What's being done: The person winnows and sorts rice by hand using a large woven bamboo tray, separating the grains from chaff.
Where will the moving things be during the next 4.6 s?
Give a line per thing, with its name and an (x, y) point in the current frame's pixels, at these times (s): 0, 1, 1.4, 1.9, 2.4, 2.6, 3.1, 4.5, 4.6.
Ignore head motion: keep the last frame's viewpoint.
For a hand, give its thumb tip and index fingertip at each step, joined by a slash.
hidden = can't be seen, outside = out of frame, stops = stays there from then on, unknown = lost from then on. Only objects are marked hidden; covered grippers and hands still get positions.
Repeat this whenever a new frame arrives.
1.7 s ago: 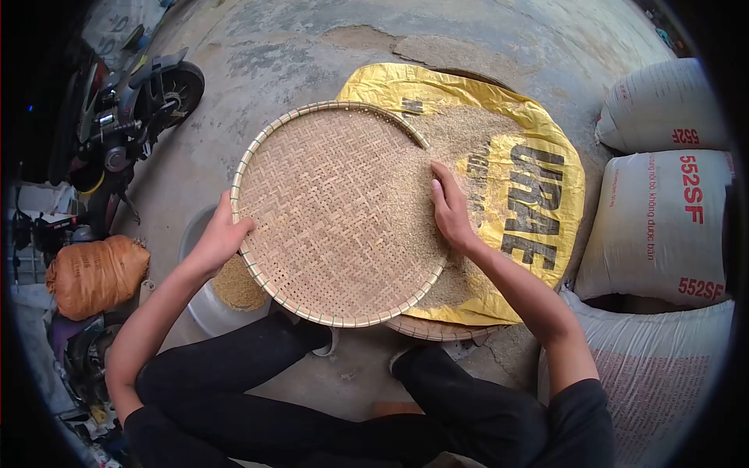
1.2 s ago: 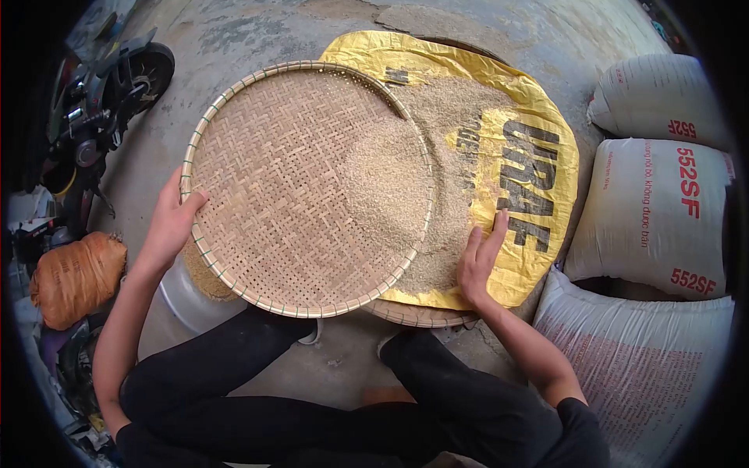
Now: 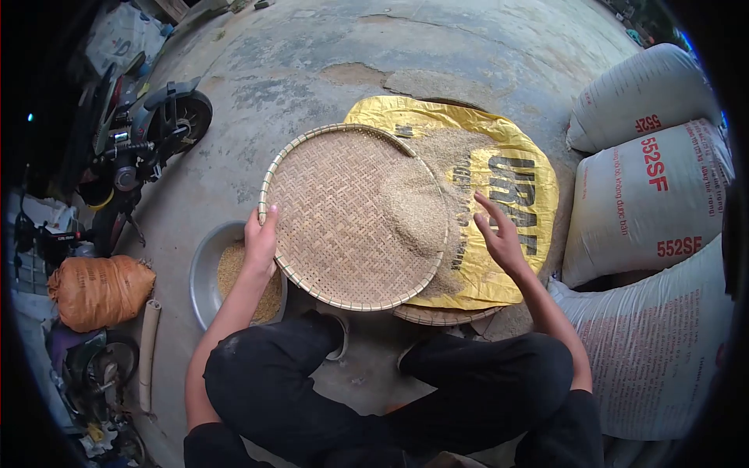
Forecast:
round woven bamboo winnowing tray: (353, 218) (440, 188) (471, 199) (473, 205) (466, 211) (482, 190) (425, 181) (445, 186) (432, 182)
left hand: (273, 204)/(278, 203) (318, 193)/(322, 181) (309, 174)/(328, 170) (330, 177)/(336, 172) (337, 153)/(347, 144) (332, 107)/(344, 107) (331, 135)/(342, 135) (363, 143)/(362, 133) (347, 131)/(350, 120)
right hand: (476, 216)/(476, 196) (553, 208)/(556, 195) (570, 239)/(577, 227) (573, 241)/(578, 229) (589, 229)/(591, 214) (611, 171)/(603, 158) (536, 196)/(545, 177) (535, 219)/(544, 205) (531, 228)/(544, 213)

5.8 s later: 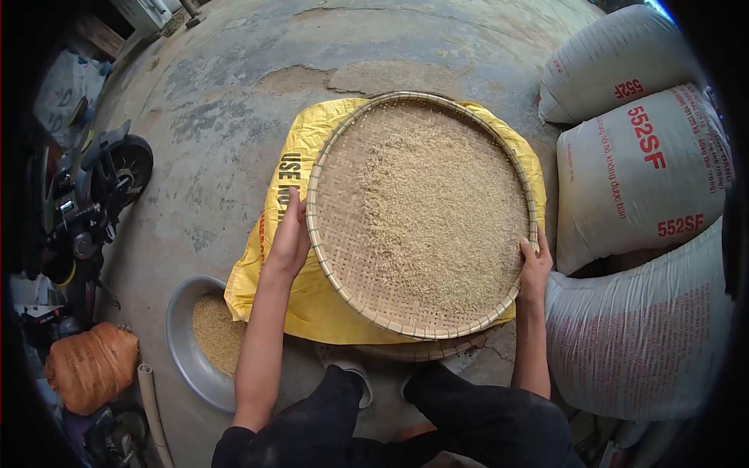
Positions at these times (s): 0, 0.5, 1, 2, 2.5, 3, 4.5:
round woven bamboo winnowing tray: (423, 215) (424, 226) (417, 244) (421, 220) (431, 218) (419, 249) (429, 216)
left hand: (295, 188)/(322, 191) (313, 210)/(321, 203) (309, 220)/(313, 210) (255, 201)/(271, 190) (288, 209)/(300, 205) (325, 226)/(327, 220) (318, 223)/(325, 212)
right hand: (521, 240)/(530, 223) (527, 232)/(536, 207) (517, 253)/(527, 227) (531, 240)/(543, 219) (533, 237)/(542, 219) (517, 248)/(525, 227) (524, 242)/(533, 226)

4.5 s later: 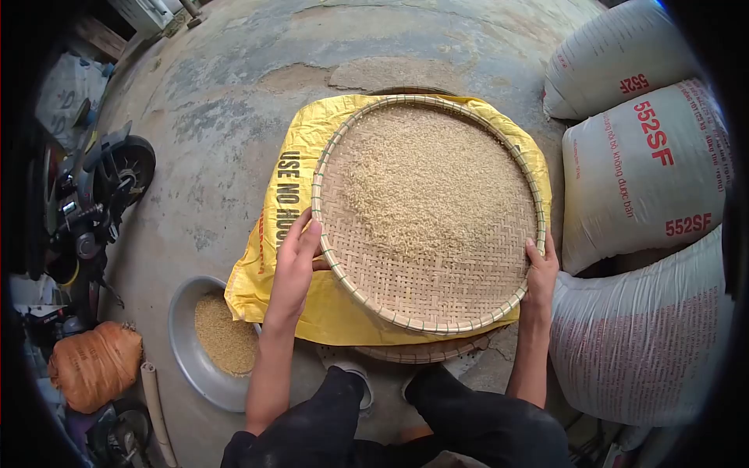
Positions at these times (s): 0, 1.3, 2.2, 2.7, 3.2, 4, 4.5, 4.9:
round woven bamboo winnowing tray: (428, 214) (452, 196) (425, 240) (429, 248) (426, 237) (422, 234) (422, 238) (422, 227)
left hand: (313, 222)/(322, 211) (287, 227)/(301, 214) (318, 255)/(317, 233) (325, 254)/(325, 232) (317, 248)/(313, 224) (313, 256)/(301, 223) (315, 250)/(305, 219) (251, 212)/(258, 205)
right hand: (528, 241)/(537, 224) (541, 246)/(555, 228) (532, 261)/(546, 242) (528, 270)/(540, 250) (524, 252)/(534, 232) (523, 256)/(536, 234) (520, 268)/(537, 245) (528, 244)/(540, 224)

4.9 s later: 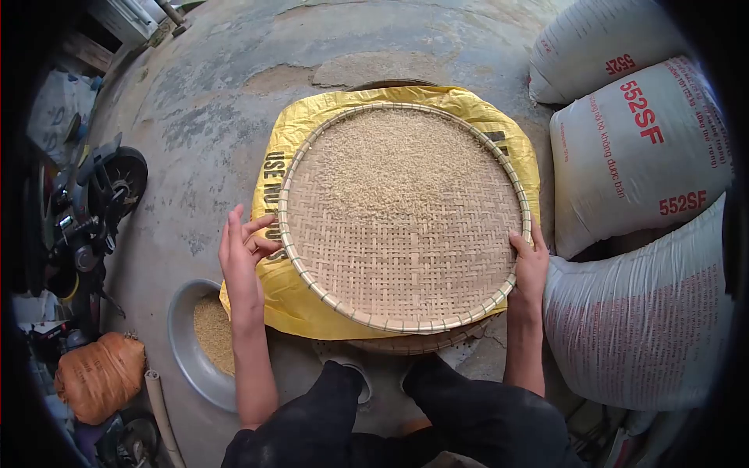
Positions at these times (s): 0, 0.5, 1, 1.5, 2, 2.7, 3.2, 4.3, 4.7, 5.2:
round woven bamboo winnowing tray: (405, 218) (412, 227) (422, 223) (422, 202) (419, 193) (421, 242) (419, 228) (402, 234) (427, 225) (422, 214)
left hand: (237, 213)/(245, 206) (305, 221)/(315, 213) (323, 234)/(329, 220) (315, 238)/(308, 209) (268, 218)/(289, 210) (326, 233)/(328, 220) (308, 230)/(311, 212) (305, 235)/(297, 211) (320, 224)/(311, 202) (317, 218)/(307, 187)
right hand: (516, 229)/(528, 209) (512, 240)/(521, 218) (520, 244)/(531, 222) (535, 220)/(545, 197) (526, 221)/(535, 200) (528, 246)/(537, 221) (549, 236)/(565, 206) (506, 237)/(517, 216) (535, 243)/(549, 217) (538, 222)/(547, 204)

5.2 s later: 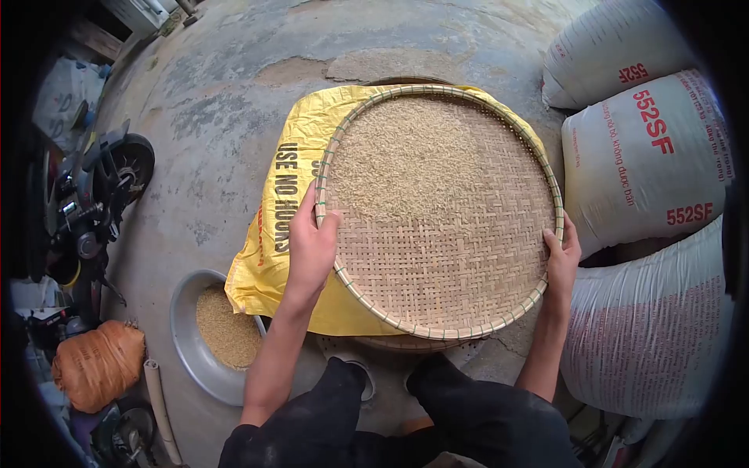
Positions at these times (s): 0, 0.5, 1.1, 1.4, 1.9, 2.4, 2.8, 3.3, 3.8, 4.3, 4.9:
round woven bamboo winnowing tray: (439, 212) (380, 253) (298, 282) (330, 276) (328, 288) (329, 299) (322, 292) (341, 273) (397, 237) (415, 224) (418, 209)
left hand: (332, 211)/(323, 179) (282, 235)/(281, 214) (204, 243)/(211, 221) (246, 217)/(257, 198) (249, 218)/(262, 200) (259, 221)/(274, 203) (261, 205)/(279, 186) (277, 208)/(279, 187) (289, 202)/(285, 178) (309, 206)/(307, 196) (313, 216)/(313, 207)
right hand: (550, 225)/(559, 207) (482, 241)/(491, 219) (453, 123)/(458, 113) (398, 149)/(393, 139) (408, 115)/(417, 103) (362, 211)/(351, 207) (449, 206)/(454, 189) (428, 217)/(431, 187) (504, 235)/(513, 215) (524, 210)/(530, 185) (522, 242)/(537, 218)

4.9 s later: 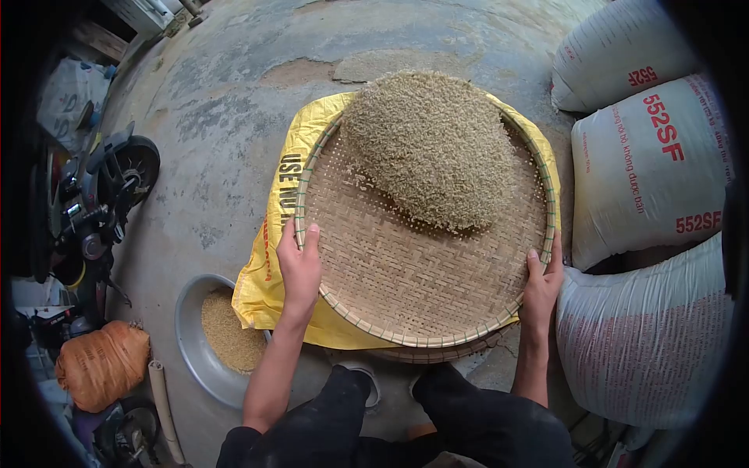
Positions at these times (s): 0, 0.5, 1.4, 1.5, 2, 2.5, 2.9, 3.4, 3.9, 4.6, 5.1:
round woven bamboo winnowing tray: (425, 218) (422, 213) (422, 233) (421, 231) (424, 232) (412, 208) (424, 223) (440, 232) (431, 202) (419, 226) (420, 231)
left hand: (318, 224)/(318, 214) (316, 220)/(314, 216) (319, 229)/(317, 220) (314, 231)/(313, 223) (323, 232)/(321, 221) (289, 194)/(303, 183) (328, 236)/(324, 219) (345, 228)/(345, 215) (323, 226)/(319, 207) (315, 238)/(312, 215) (324, 239)/(319, 217)

